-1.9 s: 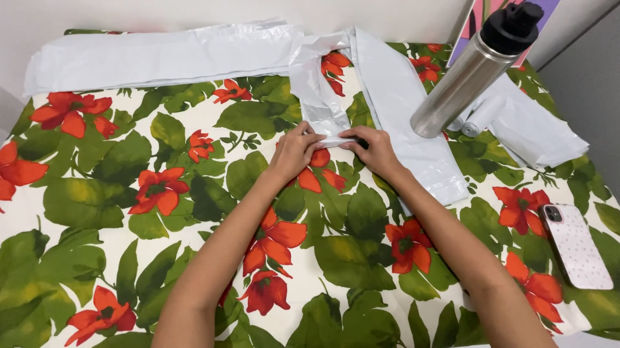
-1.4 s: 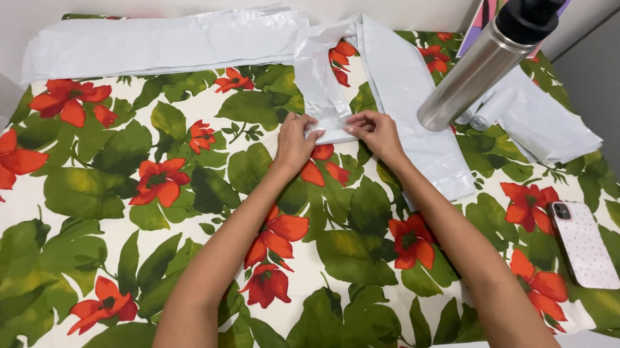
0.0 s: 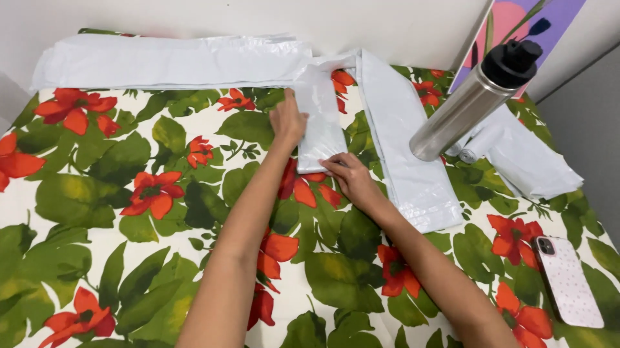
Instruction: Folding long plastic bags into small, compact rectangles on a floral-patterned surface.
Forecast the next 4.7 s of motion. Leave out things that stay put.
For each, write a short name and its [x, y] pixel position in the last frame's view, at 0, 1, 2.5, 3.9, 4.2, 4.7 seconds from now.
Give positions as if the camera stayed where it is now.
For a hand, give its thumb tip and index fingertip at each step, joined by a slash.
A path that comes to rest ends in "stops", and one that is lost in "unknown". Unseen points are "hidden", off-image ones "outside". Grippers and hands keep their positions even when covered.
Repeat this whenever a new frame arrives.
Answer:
left hand: [305, 116]/[292, 96] [309, 167]/[307, 164] [315, 169]/[317, 164] [332, 167]/[335, 158] stops
right hand: [326, 172]/[322, 166] [339, 169]/[342, 157] [335, 169]/[337, 164] [328, 117]/[345, 112] [323, 108]/[331, 104] [335, 101]/[351, 83]

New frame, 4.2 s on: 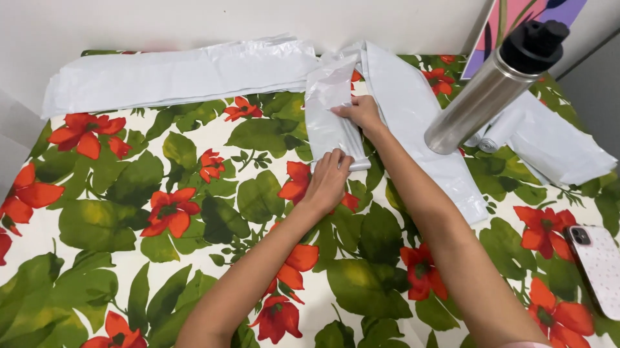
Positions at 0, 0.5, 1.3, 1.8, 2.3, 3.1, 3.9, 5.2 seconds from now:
long white plastic bag strip: [328, 118] [332, 120] [337, 120] [336, 124] [339, 123] stops
left hand: [346, 173]/[350, 163] [348, 171]/[352, 165] [352, 166]/[350, 158] [312, 151]/[313, 155] [322, 151]/[317, 155] [333, 182]/[337, 175] [331, 167]/[322, 163] [336, 170]/[339, 167]
right hand: [333, 110]/[341, 105] [347, 104]/[362, 83] [357, 180]/[356, 160] [348, 181]/[345, 174] [350, 182]/[347, 176] [358, 182]/[355, 171] [362, 170]/[373, 161] [361, 175]/[365, 156]

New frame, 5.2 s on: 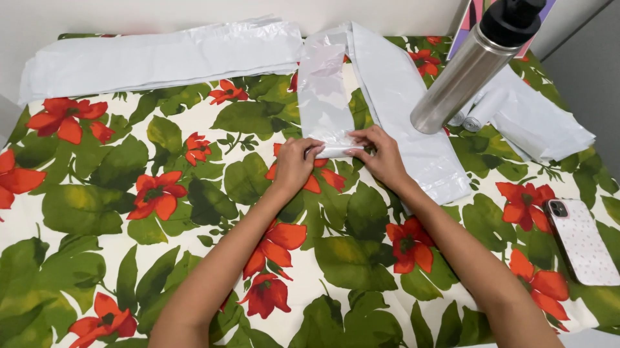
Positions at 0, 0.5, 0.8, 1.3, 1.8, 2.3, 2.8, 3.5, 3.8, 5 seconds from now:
left hand: [321, 150]/[323, 147] [312, 144]/[313, 138] [324, 159]/[331, 150] [322, 152]/[323, 146] [313, 141]/[315, 138] [326, 156]/[332, 143] [322, 151]/[324, 144] [312, 140]/[310, 135] stops
right hand: [345, 153]/[348, 134] [345, 144]/[349, 127] [343, 142]/[348, 128] [344, 152]/[344, 136] [343, 140]/[350, 123] [343, 139]/[347, 125] [348, 149]/[348, 137] [345, 143]/[351, 135] [339, 152]/[335, 144] [344, 138]/[353, 132]

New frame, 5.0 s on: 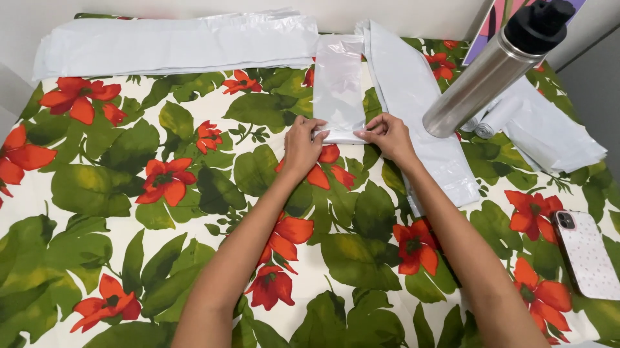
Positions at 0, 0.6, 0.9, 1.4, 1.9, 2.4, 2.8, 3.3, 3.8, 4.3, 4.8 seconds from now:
left hand: [326, 133]/[325, 125] [350, 155]/[343, 129] [358, 158]/[344, 129] [363, 158]/[346, 128] [359, 162]/[351, 125] [325, 146]/[337, 142] [329, 138]/[334, 133] [329, 133]/[326, 126] [331, 138]/[339, 139] [330, 141]/[335, 128] [330, 133]/[328, 120]
right hand: [358, 135]/[367, 129] [383, 146]/[387, 118] [373, 165]/[382, 120] [370, 163]/[379, 115] [360, 152]/[354, 134] [360, 147]/[357, 141] [363, 144]/[363, 137] [365, 138]/[366, 133] [361, 147]/[357, 143] [364, 142]/[367, 126] [365, 133]/[370, 122]

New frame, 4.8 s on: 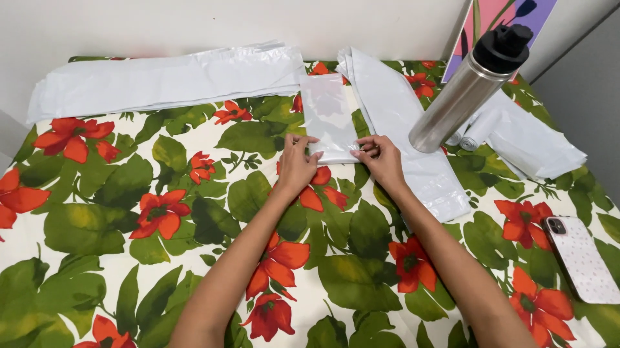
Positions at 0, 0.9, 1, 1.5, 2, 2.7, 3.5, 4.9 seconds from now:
left hand: [320, 156]/[318, 143] [325, 160]/[327, 154] [325, 158]/[324, 150] [319, 150]/[321, 147] [315, 152]/[323, 150] [320, 151]/[318, 144] [343, 167]/[332, 142] [327, 163]/[327, 151]
right hand: [354, 154]/[358, 142] [348, 160]/[349, 143] [349, 158]/[350, 141] [350, 150]/[352, 137] [345, 163]/[341, 146] [346, 150]/[353, 134] [370, 147]/[370, 128] [345, 159]/[341, 145]

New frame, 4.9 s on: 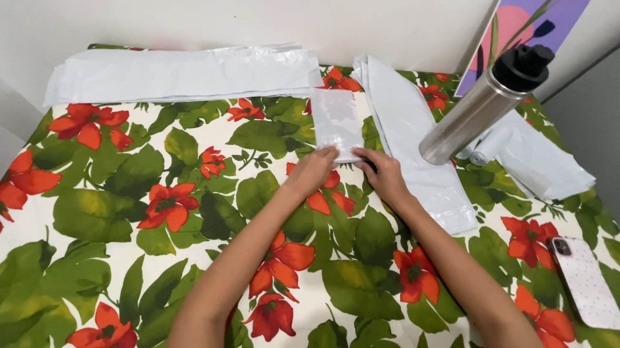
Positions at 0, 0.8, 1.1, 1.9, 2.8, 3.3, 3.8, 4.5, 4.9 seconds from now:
left hand: [336, 168]/[337, 155] [329, 154]/[329, 150] [325, 155]/[333, 152] [333, 161]/[334, 157] [338, 165]/[344, 157] [334, 159]/[337, 153] [323, 150]/[330, 145] [330, 157]/[334, 149] [327, 154]/[335, 146]
right hand: [356, 164]/[352, 151] [360, 153]/[363, 139] [361, 153]/[364, 138] [356, 162]/[364, 131] [360, 149]/[365, 134] [356, 161]/[358, 141] [355, 151]/[360, 134] [350, 158]/[349, 146] [354, 156]/[353, 138]

